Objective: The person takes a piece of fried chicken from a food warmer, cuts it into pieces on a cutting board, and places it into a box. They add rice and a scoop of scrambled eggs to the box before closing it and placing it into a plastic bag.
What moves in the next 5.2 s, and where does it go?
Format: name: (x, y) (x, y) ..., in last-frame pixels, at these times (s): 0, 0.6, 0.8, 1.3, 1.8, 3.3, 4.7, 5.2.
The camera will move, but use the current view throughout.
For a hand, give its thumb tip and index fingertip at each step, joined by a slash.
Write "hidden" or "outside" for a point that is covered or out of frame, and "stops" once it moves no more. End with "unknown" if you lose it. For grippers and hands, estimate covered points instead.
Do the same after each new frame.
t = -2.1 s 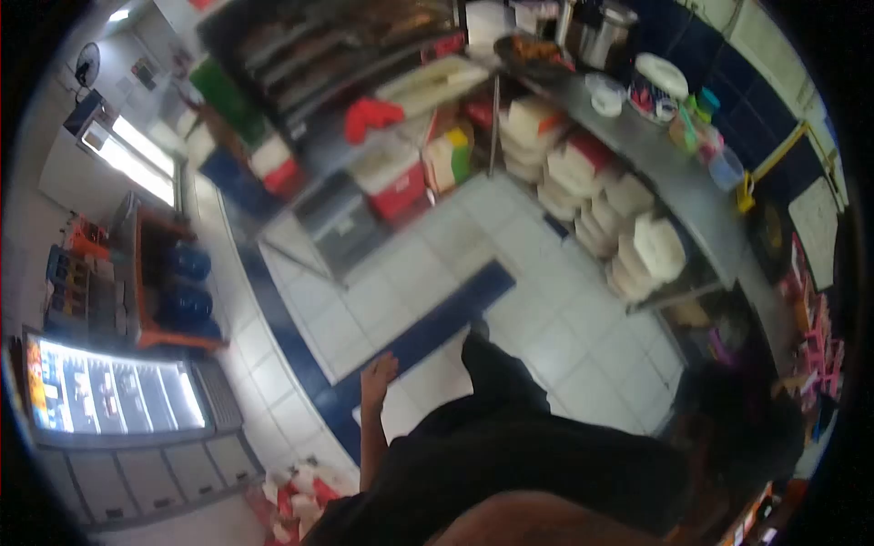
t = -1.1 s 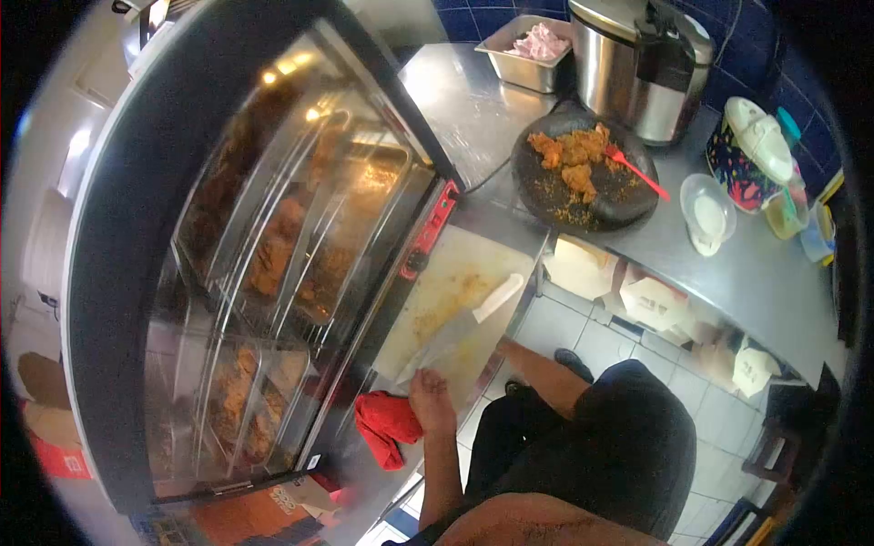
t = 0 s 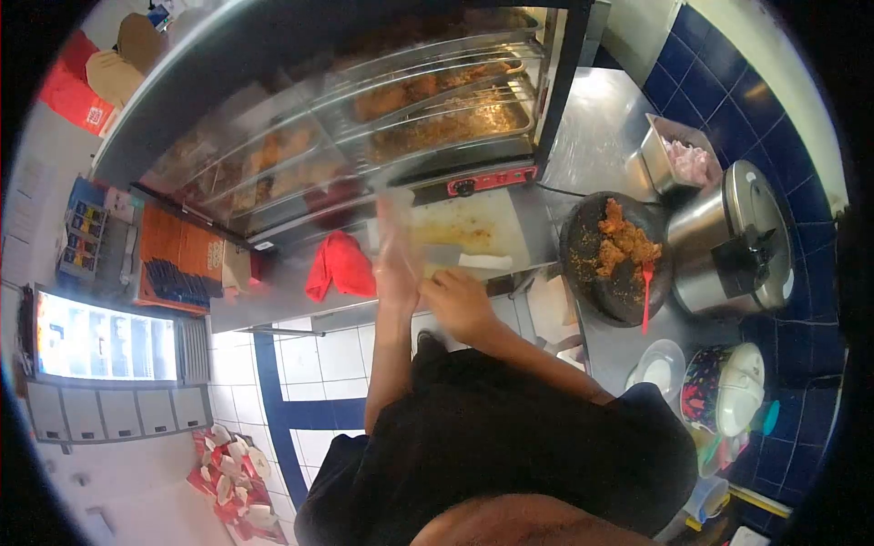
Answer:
sliding glass warmer door: (437, 96) (445, 104) (441, 98) (372, 131) (298, 150) stops
left hand: (376, 221)/(379, 187) (305, 240)/(313, 224) (305, 233)/(315, 222) (483, 113)/(483, 88) (429, 7)/outside (389, 12)/(369, 5) (420, 35)/(434, 22) (435, 71)/(447, 48)
right hand: (429, 291)/(427, 284) (528, 107)/(545, 100) (533, 100)/(548, 99) (436, 123)/(440, 112) (452, 191)/(444, 180) (506, 198)/(498, 189) (487, 212)/(479, 206) (503, 222)/(496, 212)

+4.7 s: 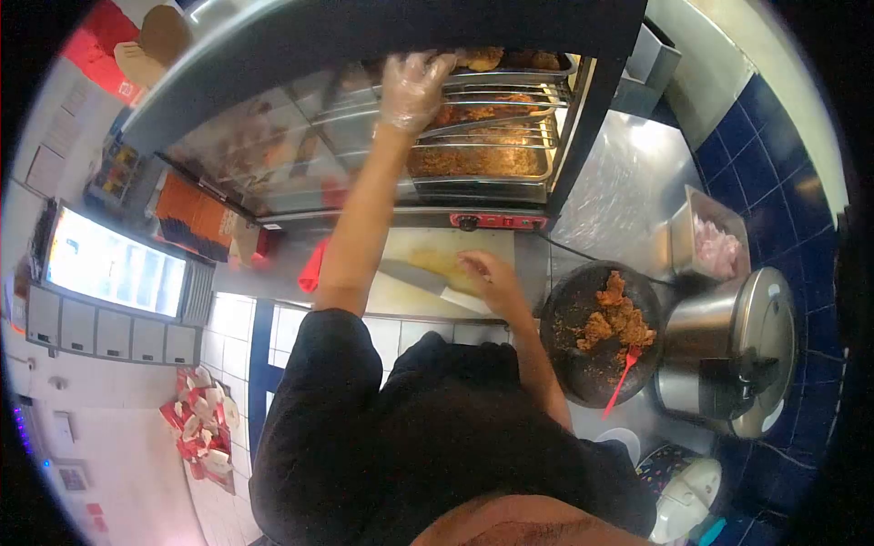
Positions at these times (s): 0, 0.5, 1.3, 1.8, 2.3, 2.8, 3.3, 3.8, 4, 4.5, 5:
round fried chicken piece: hidden (459, 132) (419, 274) (390, 279) stops
long fried chicken piece: hidden (414, 96) (366, 259) stops
small fried chicken scrap: hidden hidden hidden hidden hidden hidden hidden hidden hidden (184, 154) (171, 348)
sliding glass warmer door: (253, 157) (253, 157) (253, 157) (253, 157) (253, 157) (284, 157) (327, 160) stops
left hand: (430, 64)/(445, 52) (414, 120)/(422, 99) (373, 269)/(369, 262) (226, 194)/(220, 194) (217, 186)/(215, 192) (234, 183)/(234, 183) (248, 186)/(247, 184) (201, 133)/(190, 139) (206, 130)/(199, 143) (177, 160)/(186, 150) (163, 319)/(164, 313)
right hand: (466, 262)/(462, 253) (482, 275)/(479, 263) (482, 312)/(489, 294) (472, 311)/(487, 295) (411, 199)/(426, 189) (402, 185)/(421, 175) (421, 238)/(436, 230) (418, 276)/(431, 268) (422, 287)/(435, 279) (432, 291)/(444, 284) (422, 295)/(435, 288)

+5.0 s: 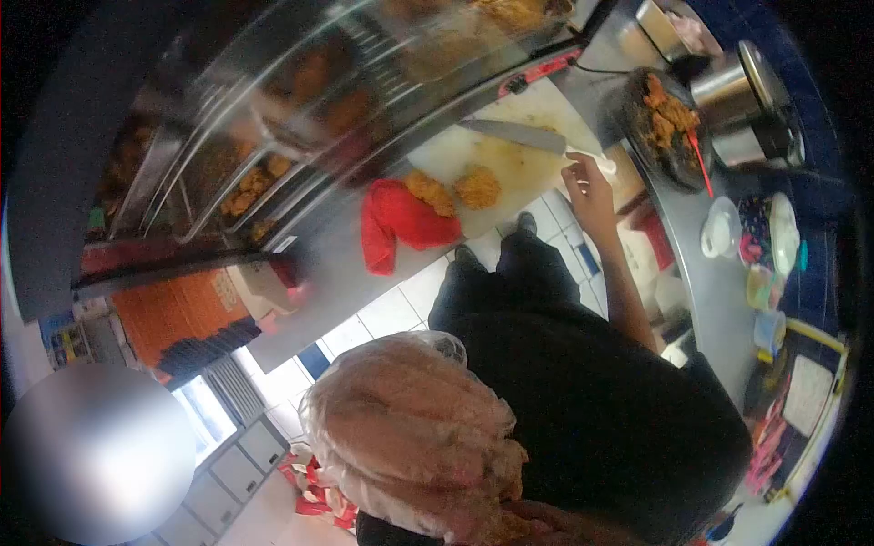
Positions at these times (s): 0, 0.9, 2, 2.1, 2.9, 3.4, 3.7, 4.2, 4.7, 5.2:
white-handled kitchen knife: (538, 139) (538, 139) (538, 139) (538, 139) (535, 145) (524, 185) (503, 220) (506, 205) (552, 186) (534, 183)
round fried chicken piece: (477, 187) (477, 187) (477, 187) (477, 187) (477, 187) (477, 187) (477, 187) (477, 187) (491, 176) (524, 160)
small fried chicken scrap: (516, 519) (324, 238) hidden hidden (413, 189) (534, 356) (508, 446) hidden hidden hidden
sliding glass warmer door: (362, 75) (362, 75) (226, 143) (222, 147) (210, 172) stops
left hand: (398, 508)/(423, 507) (308, 223)/(316, 215) (217, 223)/(213, 243) (211, 229)/(209, 250) (404, 184)/(373, 157) (403, 357)/(406, 294) (384, 431)/(412, 426) (335, 355)/(374, 329) (509, 186)/(490, 148) (535, 125)/(516, 95)
right hand: (566, 167)/(570, 154) (554, 182)/(556, 166) (579, 186)/(584, 171) (578, 185)/(583, 170) (583, 165)/(589, 144) (576, 235)/(583, 226) (546, 254)/(551, 247) (554, 249)/(555, 242) (587, 233)/(586, 236) (571, 217)/(575, 223)

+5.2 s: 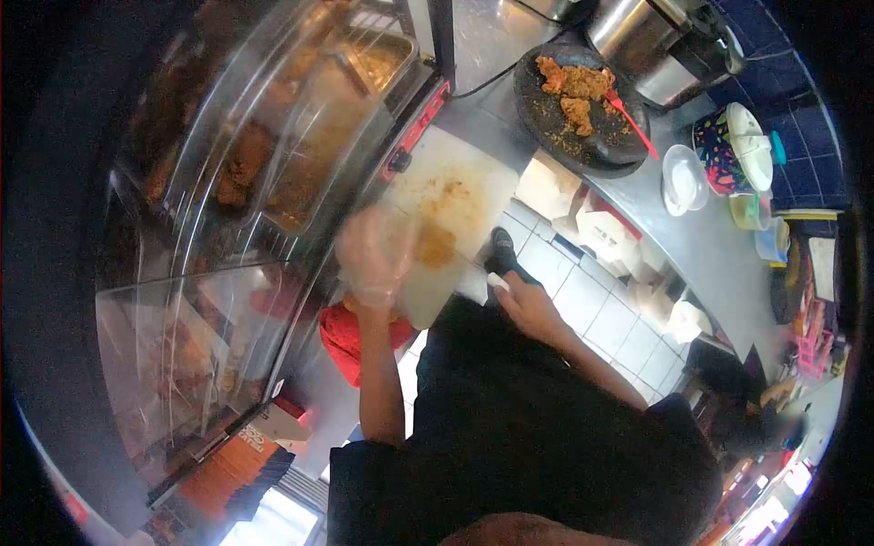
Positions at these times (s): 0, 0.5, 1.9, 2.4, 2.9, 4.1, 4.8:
white-handled kitchen knife: (457, 254) (447, 253) (448, 261) (452, 246) (460, 237) (489, 184) (467, 275)
left hand: (418, 225)/(387, 201) (440, 184)/(429, 189) (416, 186)/(411, 189) (434, 176)/(428, 176) (447, 169)/(442, 172) outside/(424, 9) (374, 293)/(354, 300)
right hand: (500, 286)/(509, 283) (483, 283)/(496, 280) (485, 296)/(499, 294) (487, 273)/(500, 271) (494, 270)/(507, 268) (536, 191)/(536, 181) (497, 276)/(503, 267)

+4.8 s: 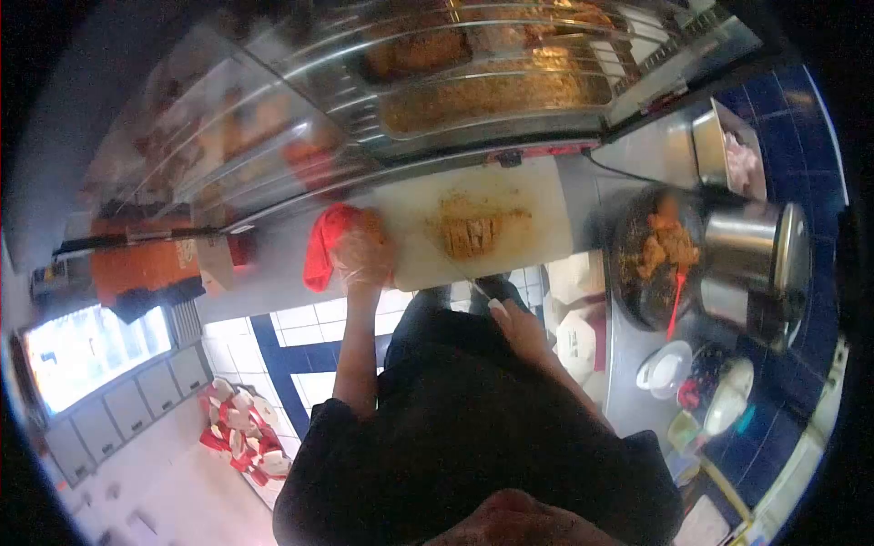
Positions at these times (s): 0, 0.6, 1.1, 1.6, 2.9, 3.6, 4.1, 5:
white-handled kitchen knife: (475, 287) (502, 250) (465, 263) (463, 263) (440, 268) (482, 262) (486, 251) hidden
round fried chicken piece: (471, 233) (517, 210) stops
long fried chicken piece: (373, 232) (449, 225) (454, 235) stops
left hand: (395, 232)/(374, 222) (442, 252)/(447, 225) (470, 209)/(468, 194) (499, 201)/(493, 203) (460, 195)/(455, 193) (510, 185)/(502, 183) (504, 177)/(501, 174) (206, 345)/(217, 339)
right hand: (495, 309)/(503, 305) (513, 311)/(516, 314) (477, 305)/(487, 307) (471, 304)/(484, 305) (454, 312)/(467, 313) (491, 308)/(502, 311) (497, 297)/(514, 292) (349, 254)/(344, 239)

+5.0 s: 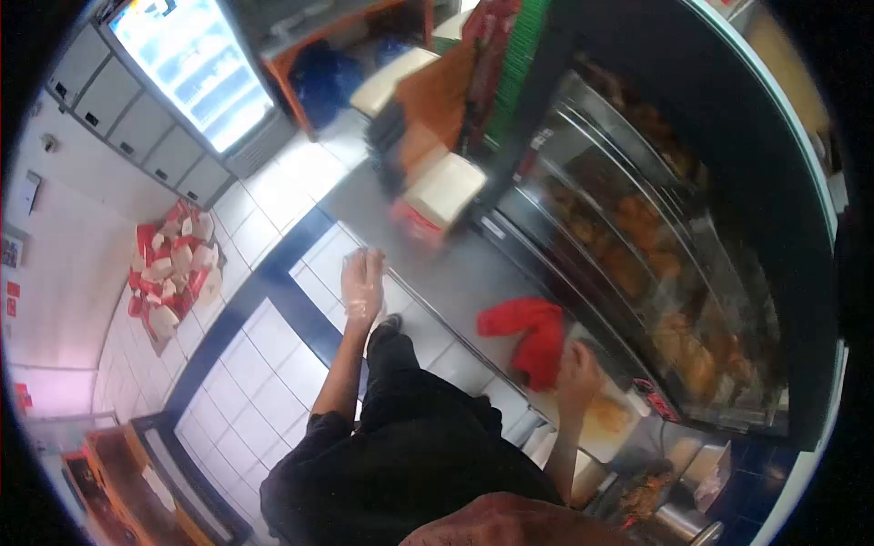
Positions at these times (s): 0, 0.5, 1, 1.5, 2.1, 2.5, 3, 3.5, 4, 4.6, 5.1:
blue and white takeaway box: (393, 79) (399, 79) (369, 27) (439, 482) outside outside outside outside stops
blue and white takeaway box: hidden (363, 71) (335, 17) (421, 494) outside outside outside stops
left hand: (375, 247)/(379, 255) (372, 131)/(367, 129) (369, 125)/(369, 129) (418, 362)/(442, 341) outside outside outside (700, 513)/(701, 507) (706, 484)/(712, 479) (711, 481)/(713, 478) (708, 472)/(711, 468)
right hand: (569, 354)/(575, 342) (350, 109)/(361, 96) (298, 93)/(307, 93) (391, 448)/(417, 449) outside outside outside outside outside outside outside

